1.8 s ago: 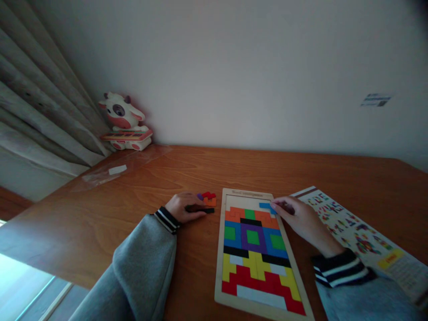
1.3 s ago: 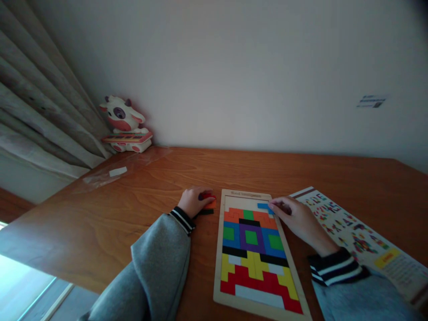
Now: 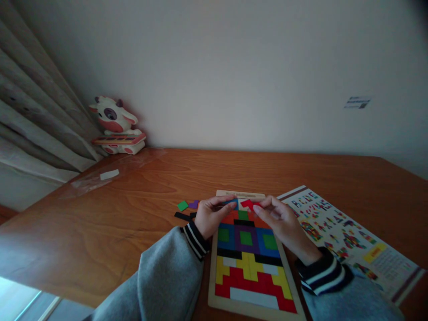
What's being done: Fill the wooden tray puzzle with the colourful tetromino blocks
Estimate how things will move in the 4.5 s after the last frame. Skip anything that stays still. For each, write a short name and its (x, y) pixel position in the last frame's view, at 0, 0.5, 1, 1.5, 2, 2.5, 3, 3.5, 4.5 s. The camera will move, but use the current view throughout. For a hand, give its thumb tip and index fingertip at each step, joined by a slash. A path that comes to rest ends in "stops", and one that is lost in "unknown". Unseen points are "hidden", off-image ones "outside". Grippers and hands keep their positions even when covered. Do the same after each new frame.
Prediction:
blue L-shaped block: (232, 203) (220, 195) (217, 194) (218, 194) (219, 194) (219, 194) (221, 194) (209, 184) (195, 194)
red block: (249, 204) (268, 195) (278, 198) (261, 203) (260, 208) stops
left hand: (237, 205)/(236, 199) (225, 197)/(219, 193) (221, 194)/(216, 192) (222, 195)/(216, 193) (222, 196)/(217, 193) (223, 196)/(217, 193) (221, 194)/(219, 191) (208, 187)/(204, 180) (195, 200)/(198, 194)
right hand: (254, 207)/(258, 211) (274, 193)/(278, 198) (280, 191)/(281, 198) (265, 201)/(263, 199) (262, 205)/(262, 208) (264, 208)/(262, 210) (262, 205)/(261, 207) stops

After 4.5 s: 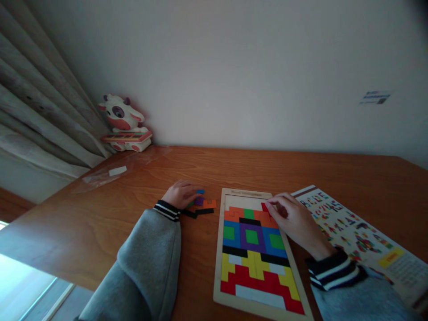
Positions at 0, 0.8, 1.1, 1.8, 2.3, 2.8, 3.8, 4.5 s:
purple block: (199, 202) (201, 199) (202, 199) (225, 198) (228, 204) stops
black straight block: (205, 211) (205, 211) (205, 211) hidden hidden hidden (204, 206) (213, 205)
left hand: (200, 197)/(203, 192) (204, 205)/(208, 196) (207, 204)/(211, 194) (227, 198)/(227, 190) (232, 201)/(234, 198) (223, 208)/(233, 203) (207, 208)/(211, 204) (213, 207)/(216, 205)

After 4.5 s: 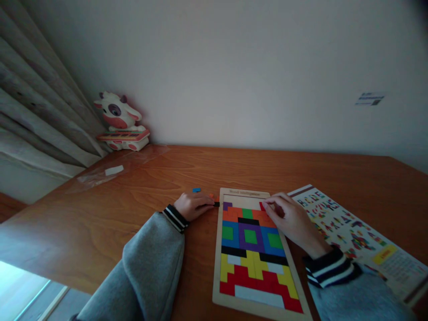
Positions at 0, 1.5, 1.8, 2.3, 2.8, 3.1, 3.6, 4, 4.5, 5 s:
green square block: (189, 203) (189, 203) (189, 203) (189, 203) (189, 203) (189, 203) (189, 203) (189, 203) (186, 198) (200, 191)
black straight block: (212, 204) (253, 200) (254, 198) (264, 191) (263, 191) (262, 191) (244, 208) (260, 193) (269, 188) (273, 186)
black straight block: hidden (191, 213) (188, 213) (195, 210) (196, 212) (207, 208) (244, 213) (256, 197) (263, 192) (267, 191)
left hand: (212, 206)/(215, 205) (192, 216)/(192, 199) (187, 217)/(190, 208) (195, 214)/(200, 209) (194, 215)/(201, 210) (203, 211)/(207, 206) (245, 217)/(241, 211) (204, 206)/(205, 190) (192, 202)/(195, 193) (201, 193)/(206, 187)
right hand: (265, 205)/(264, 206) (262, 202)/(259, 201) (262, 200)/(261, 200) (272, 195)/(270, 193) (271, 195)/(268, 191) (264, 201)/(260, 192) (250, 216)/(243, 211) (261, 202)/(258, 199) (268, 197)/(265, 193) (273, 194)/(270, 192)

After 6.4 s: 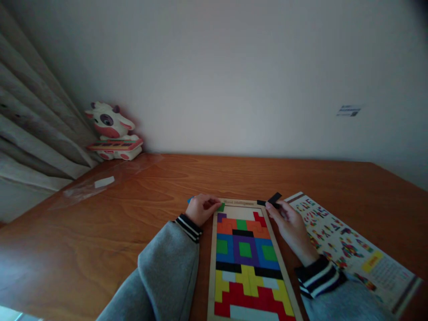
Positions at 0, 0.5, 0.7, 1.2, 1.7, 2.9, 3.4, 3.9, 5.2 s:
blue L-shaped block: (189, 200) (189, 200) (189, 200) (190, 203) hidden (241, 215) (254, 207) (253, 210) (256, 213)
black straight block: (275, 198) (273, 199) (272, 199) (274, 199) (274, 197) (233, 239) stops
black straight block: (263, 203) (263, 204) (263, 203) (261, 201) (262, 199) (236, 245) stops
left hand: (221, 204)/(219, 203) (222, 208)/(222, 205) (221, 206)/(223, 204) (195, 208)/(197, 200) (190, 202)/(198, 197) (238, 217)/(236, 214) (231, 211)/(235, 209) (232, 213)/(237, 211) (209, 213)/(211, 210)
right hand: (267, 204)/(266, 205) (265, 205)/(266, 206) (265, 205)/(266, 205) (266, 205)/(265, 207) (267, 204)/(264, 203) (248, 219)/(246, 212) (260, 204)/(256, 203) (257, 205)/(256, 207) (271, 202)/(268, 202)

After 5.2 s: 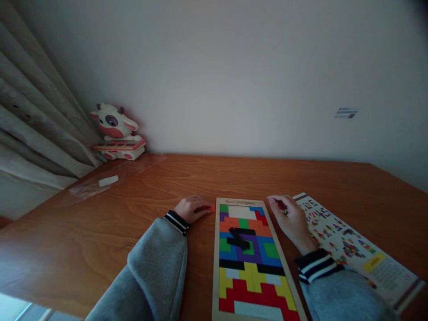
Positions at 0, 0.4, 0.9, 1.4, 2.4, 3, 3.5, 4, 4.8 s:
black straight block: (235, 235) (235, 235) (234, 232) (262, 192) (255, 199) (250, 205) (237, 208) (236, 210) (246, 217)
orange block: (210, 210) (212, 208) (228, 203) (239, 212) (240, 213) (239, 213) (227, 193) (228, 197) (230, 200)
left hand: (211, 211)/(213, 207) (212, 211)/(214, 206) (225, 208)/(227, 205) (239, 218)/(240, 213) (233, 219)/(237, 217) (234, 215)/(234, 208) (223, 195)/(219, 192) (225, 199)/(222, 197) (226, 200)/(225, 200)
right hand: (271, 200)/(268, 200) (247, 220)/(248, 219) (236, 238)/(233, 234) (263, 196)/(260, 193) (257, 203)/(253, 198) (250, 207)/(246, 203) (238, 209)/(235, 210) (242, 214)/(236, 212) (245, 244)/(243, 235)

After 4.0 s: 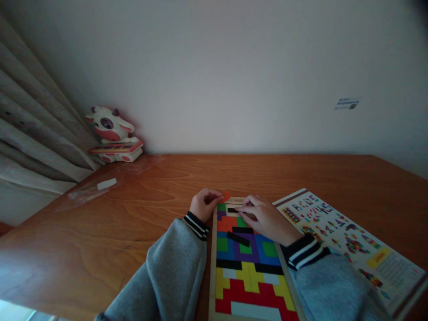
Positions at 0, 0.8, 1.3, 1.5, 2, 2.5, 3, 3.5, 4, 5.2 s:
black straight block: (234, 210) (245, 216) stops
black straight block: (238, 239) (238, 238) (239, 242) (239, 245) (246, 209) (242, 212) (247, 211) stops
orange block: (225, 196) (227, 199) (227, 199) (227, 199) (227, 199) (228, 199) (227, 198) (222, 196) (235, 209) (252, 204)
wooden puzzle tray: (247, 255) (247, 255) (247, 255) (247, 255) (247, 255) (247, 255) (247, 255) (247, 255) (250, 256) (278, 245)
left hand: (223, 198)/(220, 196) (223, 199)/(223, 200) (223, 200)/(223, 201) (223, 200)/(223, 201) (222, 200)/(223, 201) (222, 200)/(223, 201) (223, 199)/(222, 198) (219, 197)/(218, 197) (232, 235)/(233, 214) (219, 255)/(216, 214)
right hand: (240, 213)/(235, 211) (243, 243)/(242, 234) (246, 245)/(245, 240) (246, 248)/(246, 243) (252, 214)/(247, 212) (249, 216)/(242, 211) (263, 198)/(256, 196) (280, 190)/(276, 189) (274, 204)/(271, 202) (301, 228)/(292, 224)

